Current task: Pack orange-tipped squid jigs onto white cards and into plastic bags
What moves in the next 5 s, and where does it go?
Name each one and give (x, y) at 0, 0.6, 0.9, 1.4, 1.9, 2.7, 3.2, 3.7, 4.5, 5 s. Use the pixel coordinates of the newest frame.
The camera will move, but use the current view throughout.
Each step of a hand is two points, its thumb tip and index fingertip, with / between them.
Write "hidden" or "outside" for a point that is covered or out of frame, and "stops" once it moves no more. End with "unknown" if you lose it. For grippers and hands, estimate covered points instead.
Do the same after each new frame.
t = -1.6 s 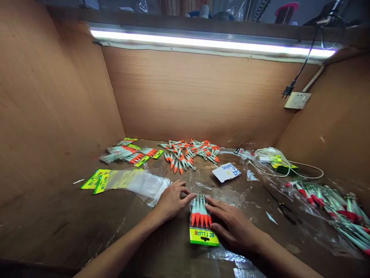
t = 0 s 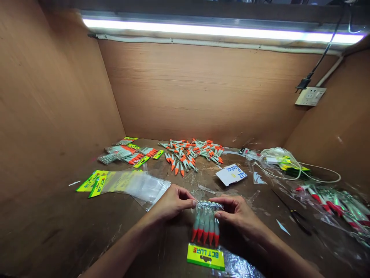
filled BCT Lure bag of five squid jigs: (206, 233) (203, 224) (140, 150) (107, 154) stops
folded white card with blue lettering: (231, 175) (231, 175) (231, 175) (231, 175) (209, 175) (195, 190) (196, 191) (194, 186) (194, 191) (195, 193)
orange-tipped squid jig: hidden hidden hidden hidden hidden hidden hidden (210, 182) (200, 199) (201, 200)
left hand: (197, 204)/(197, 205) (203, 201)/(201, 211) (140, 152)/(137, 148) (161, 203)/(176, 187) (200, 211)/(190, 170) (186, 207)/(190, 176) (186, 207)/(190, 176) (185, 200)/(188, 172) (183, 203)/(194, 175) (182, 205)/(194, 178)
right hand: (215, 215)/(209, 202) (219, 205)/(214, 191) (241, 183)/(233, 175) unknown

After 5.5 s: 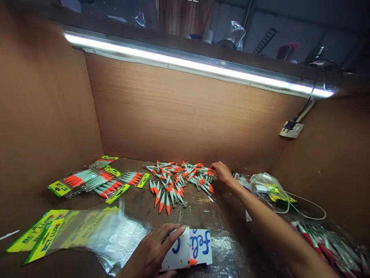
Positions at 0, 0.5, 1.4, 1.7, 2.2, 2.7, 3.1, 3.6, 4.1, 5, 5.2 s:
folded white card with blue lettering: (186, 249) (183, 243) (183, 241) (184, 244) (184, 249) (183, 249) (184, 246) (185, 247) stops
orange-tipped squid jig: (193, 263) (191, 255) (190, 255) (190, 256) (190, 263) (189, 263) (191, 260) (195, 260) stops
orange-tipped squid jig: (210, 171) (207, 194) (190, 247) (190, 248) (190, 255) (190, 255) (191, 252) (194, 251) stops
orange-tipped squid jig: hidden hidden hidden hidden hidden (211, 188) (206, 198) (194, 240) (192, 242) (192, 243) (194, 245)
orange-tipped squid jig: hidden hidden hidden hidden hidden hidden hidden hidden (202, 185) (204, 227) (198, 234)
left hand: (167, 270)/(185, 229) (167, 262)/(181, 221) (167, 265)/(181, 221) (168, 268)/(182, 222) outside/(184, 225) (168, 271)/(184, 225) (170, 267)/(183, 222) (173, 268)/(182, 219) (172, 271)/(182, 221) (174, 268)/(182, 220) (174, 268)/(183, 220)
right hand: (211, 170)/(211, 170) (213, 197)/(211, 202) (203, 183)/(201, 183) (196, 171)/(194, 172) (190, 170)/(189, 173) (213, 185)/(215, 186) (211, 198)/(211, 198) (197, 243)/(195, 242) (202, 189)/(204, 186) (210, 226)/(210, 222) (202, 234)/(201, 231)

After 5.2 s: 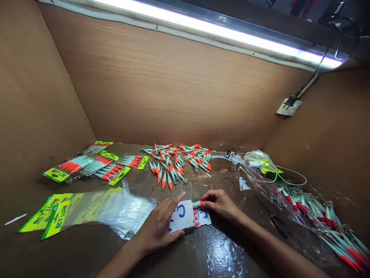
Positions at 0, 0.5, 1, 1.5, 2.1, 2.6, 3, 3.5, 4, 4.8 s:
folded white card with blue lettering: (190, 215) (189, 216) (188, 218) (188, 216) (192, 215) (189, 216) (199, 224) (208, 220) (221, 216) (225, 205)
clear plastic bag with yellow header: (98, 212) (98, 212) (98, 212) (98, 212) (98, 212) (98, 212) (98, 212) (99, 216) (124, 223) (121, 244)
orange-tipped squid jig: (197, 225) (195, 226) (195, 227) (195, 226) (202, 223) (200, 225) hidden hidden hidden (222, 193)
orange-tipped squid jig: (196, 219) (195, 220) (194, 221) (194, 220) (201, 218) (199, 219) hidden hidden hidden (220, 196)
orange-tipped squid jig: (195, 212) (194, 215) (193, 216) (194, 215) (200, 213) (198, 212) hidden hidden hidden (219, 199)
orange-tipped squid jig: (198, 204) (194, 210) (193, 211) (193, 210) (195, 208) (197, 207) hidden hidden hidden (217, 203)
orange-tipped squid jig: hidden hidden hidden (203, 174) (199, 205) (195, 202) hidden hidden hidden (215, 206)
left hand: (179, 230)/(184, 194) (179, 233)/(184, 195) (177, 237)/(183, 196) (178, 233)/(181, 195) (184, 230)/(186, 193) (184, 236)/(188, 208) (129, 189)/(134, 182) (101, 191)/(100, 195) (141, 177)/(139, 182) (130, 269)/(143, 254)
right hand: (202, 203)/(201, 201) (195, 189)/(192, 190) (183, 162)/(184, 157) (198, 167)/(198, 165) (197, 203)/(197, 202) (199, 202)/(192, 192) (186, 259)/(178, 227) (200, 256)/(183, 244) (229, 234)/(224, 211) (233, 222)/(232, 198)

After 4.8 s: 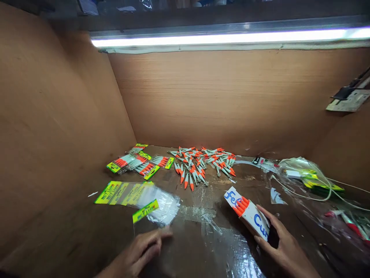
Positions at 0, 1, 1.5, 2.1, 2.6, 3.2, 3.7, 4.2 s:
folded white card with blue lettering: (249, 214) (245, 242) (230, 234) (226, 228) (219, 227) (242, 238) (236, 235) (227, 232)
clear plastic bag with yellow header: (151, 225) (192, 211) (188, 208) (185, 207) (180, 214) (193, 213) (193, 214) (189, 212)
orange-tipped squid jig: (245, 201) (235, 225) (223, 218) (220, 214) (216, 211) (233, 220) (229, 220) (222, 217)
orange-tipped squid jig: (243, 204) (235, 231) (222, 222) (220, 218) (215, 217) (233, 226) (228, 226) (221, 223)
orange-tipped squid jig: (242, 207) (234, 236) (221, 227) (218, 223) (213, 223) (232, 232) (227, 231) (219, 227)
orange-tipped squid jig: (239, 210) (233, 242) (220, 232) (218, 229) (212, 229) (231, 238) (226, 238) (219, 233)
orange-tipped squid jig: (237, 213) (232, 249) (218, 239) (216, 235) (210, 235) (229, 244) (224, 245) (217, 240)
left hand: (157, 246)/(167, 239) (203, 227)/(199, 212) (202, 217)/(200, 218) (201, 214)/(199, 218) (190, 213)/(191, 206) (195, 218)/(194, 222) (202, 245)/(204, 226) (209, 246)/(205, 221)
right hand: (259, 235)/(259, 208) (267, 265)/(250, 226) (254, 259)/(235, 221) (250, 254)/(231, 219) (242, 252)/(232, 211) (264, 267)/(252, 219) (260, 263)/(245, 219) (252, 259)/(237, 216)

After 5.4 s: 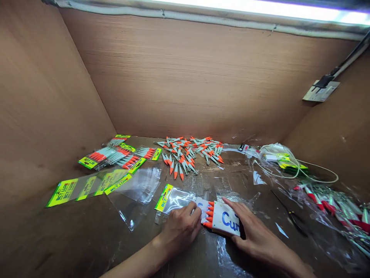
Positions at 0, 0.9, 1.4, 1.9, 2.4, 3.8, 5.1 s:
folded white card with blue lettering: (218, 216) (217, 215) (211, 216) (206, 213) (219, 209) (208, 210) (206, 210)
clear plastic bag with yellow header: (179, 204) (176, 209) (178, 210) (175, 218) (170, 201) (180, 197) (179, 201)
orange-tipped squid jig: (210, 214) (209, 212) (210, 210) (211, 208) (212, 207) hidden hidden
orange-tipped squid jig: (209, 219) (208, 217) (209, 216) (211, 214) (213, 213) hidden hidden
left hand: (197, 218)/(199, 218) (198, 218)/(200, 220) (201, 223)/(203, 226) (201, 225)/(204, 227) (186, 204)/(188, 205) (202, 225)/(195, 211) (201, 218)/(203, 215)
right hand: (239, 234)/(225, 200) (237, 232)/(223, 199) (230, 235)/(217, 199) (229, 228)/(207, 203) (242, 224)/(222, 192) (226, 228)/(211, 195) (223, 230)/(206, 203)

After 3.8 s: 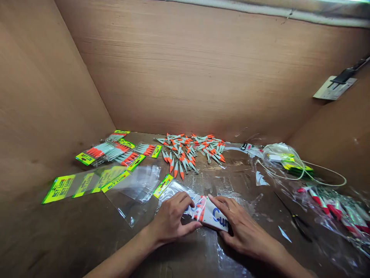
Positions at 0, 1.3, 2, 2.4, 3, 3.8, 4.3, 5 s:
folded white card with blue lettering: (209, 212) (206, 212) (205, 209) (211, 191) (188, 161) (210, 164) (203, 166) (253, 177)
clear plastic bag with yellow header: (179, 197) (178, 201) (187, 206) (191, 206) (194, 189) (197, 204) (194, 217) (191, 207)
left hand: (202, 227)/(195, 213) (201, 220)/(203, 217) (197, 234)/(196, 189) (220, 218)/(213, 179) (203, 181)/(193, 155) (178, 179)/(198, 170) (204, 211)/(204, 184) (198, 206)/(199, 175)
right hand: (228, 231)/(212, 197) (224, 233)/(207, 205) (225, 229)/(212, 211) (220, 212)/(213, 171) (237, 172)/(245, 134) (214, 154)/(216, 136) (206, 162)/(204, 153) (215, 171)/(212, 163)

